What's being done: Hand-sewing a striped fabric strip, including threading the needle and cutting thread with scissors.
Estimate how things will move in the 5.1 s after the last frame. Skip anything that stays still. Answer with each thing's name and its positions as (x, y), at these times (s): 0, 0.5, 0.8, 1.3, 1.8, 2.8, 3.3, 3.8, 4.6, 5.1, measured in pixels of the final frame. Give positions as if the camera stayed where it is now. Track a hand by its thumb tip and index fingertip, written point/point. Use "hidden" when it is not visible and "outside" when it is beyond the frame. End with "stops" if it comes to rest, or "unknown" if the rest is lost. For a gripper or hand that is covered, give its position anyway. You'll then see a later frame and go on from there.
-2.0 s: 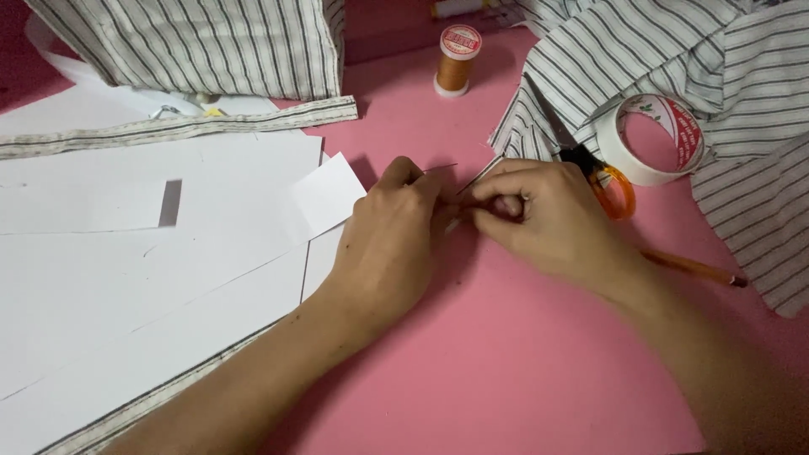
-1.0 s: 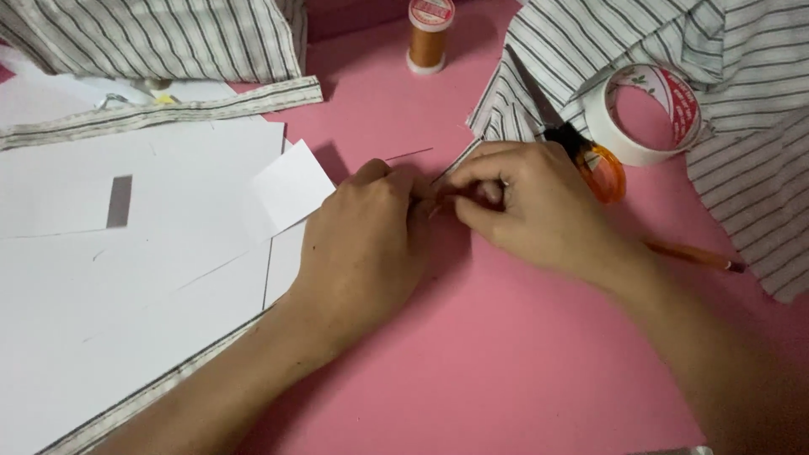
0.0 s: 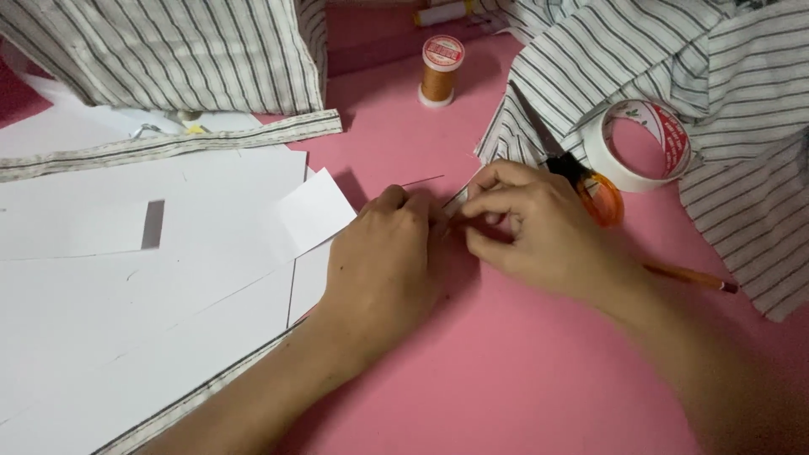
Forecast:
striped fabric strip: (263, 353) (247, 361) (205, 387) (442, 213) (442, 216) (445, 204) (449, 203) (443, 206) (436, 218) (433, 216)
left hand: (429, 262)/(429, 226) (432, 233)/(420, 236) (433, 220)/(423, 230) (406, 229)/(423, 221) (439, 236)/(428, 228) (428, 236)/(435, 222) (434, 235)/(424, 242) (423, 243)/(431, 235) (388, 256)/(414, 257) (393, 258)/(436, 235)
right hand: (469, 226)/(459, 219) (463, 234)/(459, 221) (465, 231)/(458, 221) (472, 233)/(467, 233) (466, 220)/(460, 220) (465, 212)/(449, 210) (464, 214)/(459, 214) (461, 219)/(453, 205) (452, 207)/(450, 208) (445, 207)/(441, 201)

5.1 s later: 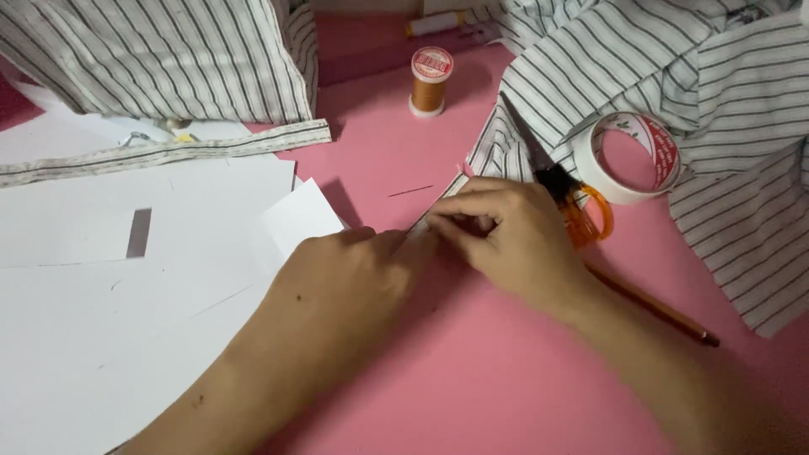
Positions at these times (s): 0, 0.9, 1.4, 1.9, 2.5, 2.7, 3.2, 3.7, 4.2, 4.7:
striped fabric strip: (420, 227) (306, 350) (309, 351) (424, 228) (409, 245) (409, 247) (425, 237) (347, 320) stops
left hand: (379, 270)/(422, 247) (396, 288)/(414, 256) (388, 286)/(413, 291) (372, 274)/(398, 259) (427, 246)/(420, 230) (435, 250)/(418, 233) (424, 240)/(422, 236) (394, 232)/(436, 217) (391, 228)/(423, 224) (412, 224)/(414, 231)
right hand: (432, 219)/(428, 212) (424, 208)/(424, 208) (422, 207)/(420, 199) (423, 210)/(424, 208) (443, 223)/(435, 227) (444, 222)/(440, 230) (442, 211)/(440, 216) (445, 212)/(433, 207) (449, 210)/(429, 213) (448, 210)/(435, 220)

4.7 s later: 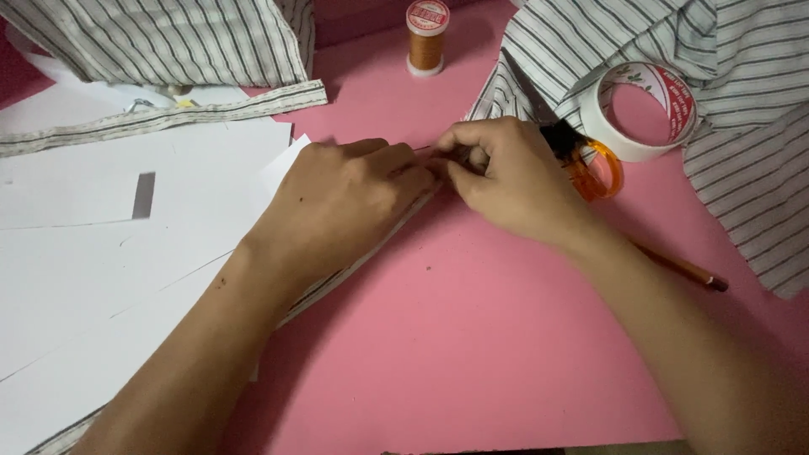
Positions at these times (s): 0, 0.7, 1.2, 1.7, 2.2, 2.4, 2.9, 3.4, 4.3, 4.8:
striped fabric strip: (341, 276) (334, 279) (429, 178) (408, 192) (423, 179) (426, 181) (425, 175) (426, 191) (329, 283) (329, 279)
left hand: (407, 177)/(409, 185) (421, 179)/(434, 182) (410, 207)/(429, 186) (405, 210)/(433, 173) (422, 223)/(435, 175) (408, 221)/(433, 170) (416, 212)/(427, 178) (409, 192)/(431, 183) (413, 192)/(414, 179) (409, 182)/(413, 178)
right hand: (445, 166)/(432, 175) (442, 167)/(432, 165) (434, 162)/(435, 168) (443, 156)/(447, 165) (446, 158)/(446, 164) (442, 156)/(444, 165) (441, 154)/(439, 160) (436, 158)/(436, 165) (496, 116)/(474, 130) (594, 160)/(593, 138)

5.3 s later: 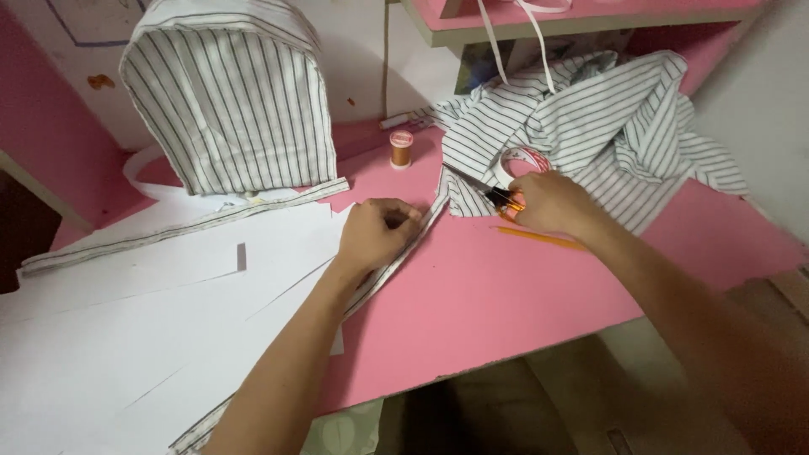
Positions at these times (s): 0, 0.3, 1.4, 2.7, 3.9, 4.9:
orange-handled scissors: (496, 196) (513, 189) (490, 227) (489, 219) (507, 192) (507, 192)
left hand: (418, 220)/(418, 215) (412, 221)/(415, 216) (415, 220)/(420, 217) (415, 217)/(417, 214) (423, 244)/(409, 219) (410, 228)/(406, 227)
right hand: (516, 219)/(512, 208) (534, 211)/(527, 186) (514, 232)/(491, 229) (514, 221)/(490, 219) (440, 224)/(430, 213) (445, 221)/(442, 219)

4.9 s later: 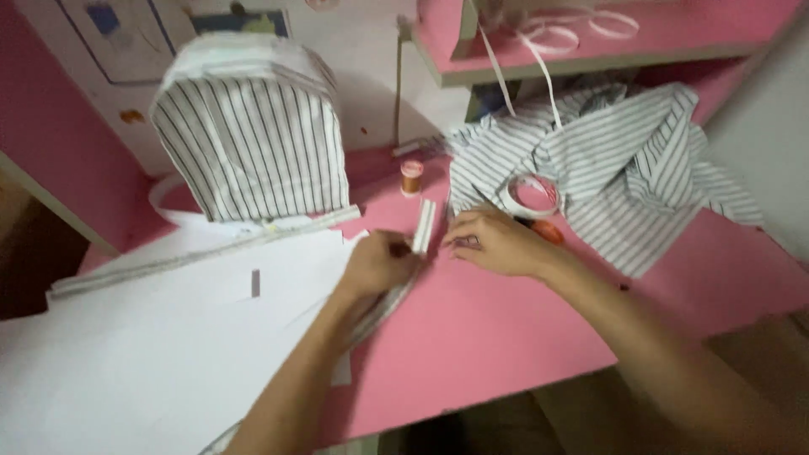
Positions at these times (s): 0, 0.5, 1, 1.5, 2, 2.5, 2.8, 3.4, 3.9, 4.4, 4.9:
striped fabric strip: (373, 321) (360, 327) (355, 330) (355, 330) (357, 329) (356, 331) (357, 327) (359, 320) (359, 325) (363, 327) (372, 313)
left hand: (419, 259)/(415, 257) (417, 254)/(417, 261) (421, 246)/(394, 266) (416, 249)/(413, 243) (415, 252)/(415, 248) (416, 250)/(418, 245) (413, 248)/(417, 244) (420, 248)/(422, 242) (415, 249)/(421, 245) (426, 258)/(427, 252) (429, 258)/(426, 262)
right hand: (453, 254)/(450, 252) (451, 260)/(454, 257) (546, 83)/(540, 84) (443, 194)/(437, 176) (426, 243)/(431, 239) (426, 235)/(448, 231) (429, 231)/(452, 225) (437, 228)/(467, 220) (442, 224)/(467, 216) (436, 228)/(434, 229) (451, 210)/(457, 215)

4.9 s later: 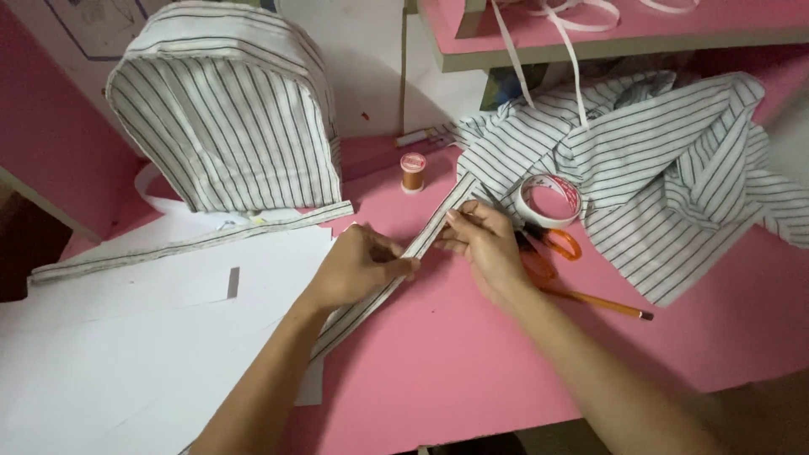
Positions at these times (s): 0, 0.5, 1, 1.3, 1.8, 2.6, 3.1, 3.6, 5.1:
striped fabric strip: (348, 322) (358, 294) (347, 274) (349, 256) (369, 262) (403, 259) (377, 315) (358, 298) (467, 331)
orange-handled scissors: (528, 234) (528, 234) (528, 234) (528, 234) (528, 234) (528, 234) (528, 234) (531, 231) (460, 261)
left hand: (414, 267)/(411, 271) (371, 298)/(366, 297) (271, 336)/(261, 362) (212, 324)/(237, 334) (280, 256)/(262, 227) (441, 248)/(438, 246) (430, 264)/(435, 258) (392, 206)/(393, 207) (380, 203)/(383, 205)
right hand: (448, 211)/(454, 217) (485, 190)/(490, 199) (496, 189)/(507, 191) (504, 188)/(521, 195) (502, 194)/(504, 196) (497, 196)/(497, 191) (460, 212)/(468, 206) (531, 269)/(536, 232) (459, 286)/(444, 268)

